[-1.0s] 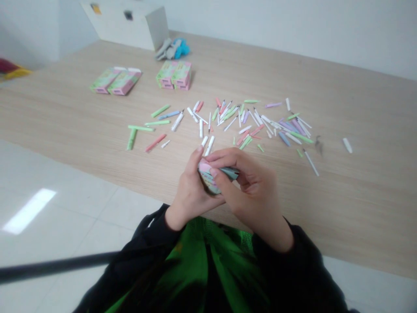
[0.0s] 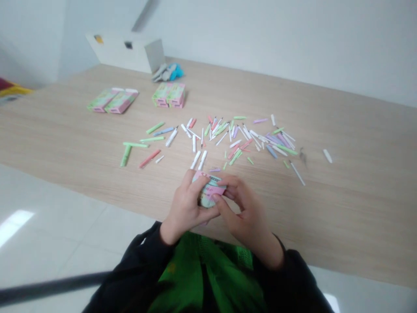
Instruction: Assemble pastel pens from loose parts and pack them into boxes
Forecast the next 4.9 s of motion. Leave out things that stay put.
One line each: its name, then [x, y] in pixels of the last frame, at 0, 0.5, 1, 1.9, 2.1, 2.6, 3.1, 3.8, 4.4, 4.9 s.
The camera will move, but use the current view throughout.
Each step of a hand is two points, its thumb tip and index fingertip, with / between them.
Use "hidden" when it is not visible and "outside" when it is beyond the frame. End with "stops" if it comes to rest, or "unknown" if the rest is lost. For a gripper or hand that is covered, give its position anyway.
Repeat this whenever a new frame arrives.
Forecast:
pink and green pen box: [210, 191] [201, 214] [186, 147] [173, 92] [171, 91] [175, 88] stops
pink and green pen box with open flap: [122, 101] [122, 101] [122, 101] [122, 101] [122, 101] [120, 101] [111, 95] [98, 135] stops
green pen barrel: [126, 156] [126, 156] [126, 156] [126, 156] [126, 156] [126, 156] [126, 156] [126, 156] [125, 152] [181, 146]
left hand: [217, 197]/[213, 180] [206, 179]/[213, 177] [144, 130]/[158, 127] [167, 101]/[166, 98] [158, 98]/[154, 93] [127, 105]/[112, 102] [123, 100]/[102, 98] [106, 146]/[96, 137] [133, 153]/[127, 163] [184, 146]/[186, 156]
right hand: [213, 201]/[215, 187] [207, 201]/[202, 184] [189, 152]/[182, 133] [173, 91]/[177, 93] [173, 88]/[178, 89] [208, 88]/[209, 92] [254, 118]/[255, 126] [262, 175]/[258, 175] [257, 175]/[253, 174] [236, 167]/[230, 168]

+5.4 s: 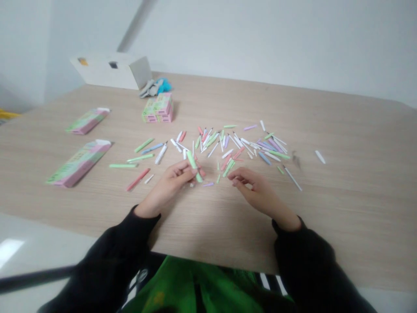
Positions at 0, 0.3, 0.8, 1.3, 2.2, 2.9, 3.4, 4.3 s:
green pen barrel: [194, 166] [194, 169] [198, 171] [204, 178] [201, 173] [202, 174] [201, 174] [211, 191]
left hand: [202, 171]/[203, 172] [202, 175]/[200, 171] [200, 178]/[200, 179] [207, 180]/[208, 178] [212, 176]/[211, 179] [213, 178]/[211, 179] [216, 181]/[215, 184] [222, 184]/[226, 196]
right hand: [234, 181]/[228, 180] [233, 179]/[228, 179] [220, 178]/[223, 183] [226, 179]/[226, 183] [226, 175]/[222, 176] [224, 177]/[221, 179] [217, 180]/[222, 179] [227, 173]/[230, 169]

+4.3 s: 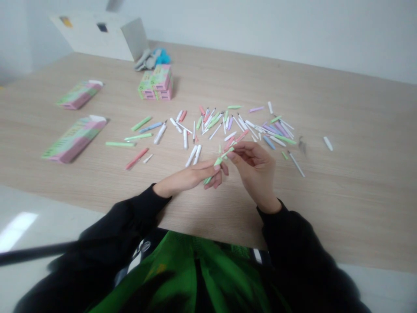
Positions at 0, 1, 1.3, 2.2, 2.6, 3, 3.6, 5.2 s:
green pen barrel: [213, 170] [204, 159] [201, 159] [196, 155] [197, 153] [201, 156] [202, 159] hidden
white pen refill: hidden hidden hidden hidden [258, 128] [229, 114] [217, 126] [175, 143]
left hand: [225, 165]/[227, 177] [215, 157]/[215, 169] [212, 158]/[211, 169] [206, 153]/[199, 171] [206, 153]/[198, 171] [209, 157]/[206, 170] [211, 159]/[208, 171] [176, 147]/[173, 163]
right hand: [230, 154]/[234, 149] [246, 152]/[242, 148] [250, 150]/[244, 147] [269, 128]/[263, 128] [262, 122]/[259, 125] [230, 96]/[233, 103] [221, 108]/[224, 115] [250, 113]/[247, 110]

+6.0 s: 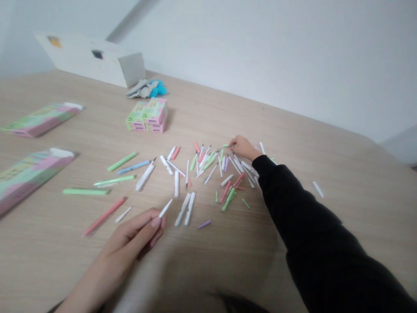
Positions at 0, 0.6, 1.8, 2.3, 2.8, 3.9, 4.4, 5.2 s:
green pen barrel: hidden hidden hidden hidden hidden hidden [205, 248] [222, 257]
white pen refill: [166, 209] [168, 209] [178, 215] [177, 217] [176, 216] [180, 220] hidden hidden
green pen tip section: [227, 144] [227, 144] [227, 144] [227, 144] [217, 141] [201, 203] [235, 234] [247, 238]
left hand: [167, 217]/[154, 246] [169, 216]/[156, 243] [176, 224]/[167, 244] [176, 225]/[165, 247] [176, 223]/[164, 246] [179, 227]/[167, 247] [211, 260]/[215, 265] [223, 262]/[225, 268]
right hand: [233, 147]/[229, 148] [233, 148]/[230, 150] [184, 209]/[186, 214] [225, 145]/[220, 143] [219, 144]/[215, 145] [189, 217]/[196, 206] [222, 253]/[225, 236] [234, 261]/[234, 247]

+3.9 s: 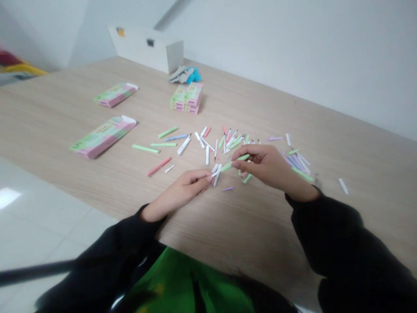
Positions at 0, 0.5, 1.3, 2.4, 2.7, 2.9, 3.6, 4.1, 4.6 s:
green pen barrel: hidden [234, 195] [247, 201] [240, 197] [237, 199] [229, 202] [229, 205] [229, 206] [241, 200]
green pen tip section: [235, 162] [261, 185] [268, 194] [261, 194] [261, 194] [257, 195] [257, 194] [259, 195] [260, 194]
left hand: [215, 178]/[205, 191] [239, 201]/[240, 209] [248, 204]/[246, 213] [247, 203]/[239, 201] [243, 194]/[233, 200] [241, 186]/[233, 204] [243, 193]/[241, 207] [241, 197]/[242, 215] [243, 195]/[239, 211]
right hand: [229, 165]/[231, 164] [251, 191]/[253, 186] [259, 200]/[258, 196] [250, 197]/[251, 194] stops

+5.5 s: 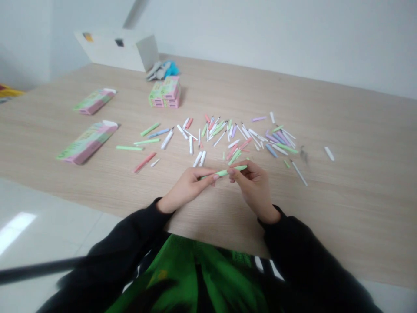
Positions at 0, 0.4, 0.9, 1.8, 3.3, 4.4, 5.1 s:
pink and green pen box with open flap: [88, 142] [88, 142] [89, 127] [156, 162] [90, 139] [85, 145] [85, 145]
green pen barrel: [220, 174] [214, 170] [216, 163] [184, 135] hidden hidden hidden
green pen tip section: [238, 169] [245, 165] [247, 158] [233, 110] hidden hidden hidden
green pen barrel: [130, 148] [130, 148] [130, 148] [130, 148] [130, 148] [128, 143] [209, 154]
left hand: [219, 176]/[219, 185] [154, 140]/[151, 133] [108, 142]/[86, 139] [158, 179]/[148, 151] [100, 149]/[83, 136] [139, 145]/[141, 144] [217, 154]/[215, 164]
right hand: [225, 169]/[230, 171] [234, 163]/[237, 165] [237, 156]/[239, 157] [207, 111]/[212, 116] [230, 176]/[226, 176] [237, 172]/[233, 172] [243, 163]/[240, 164]

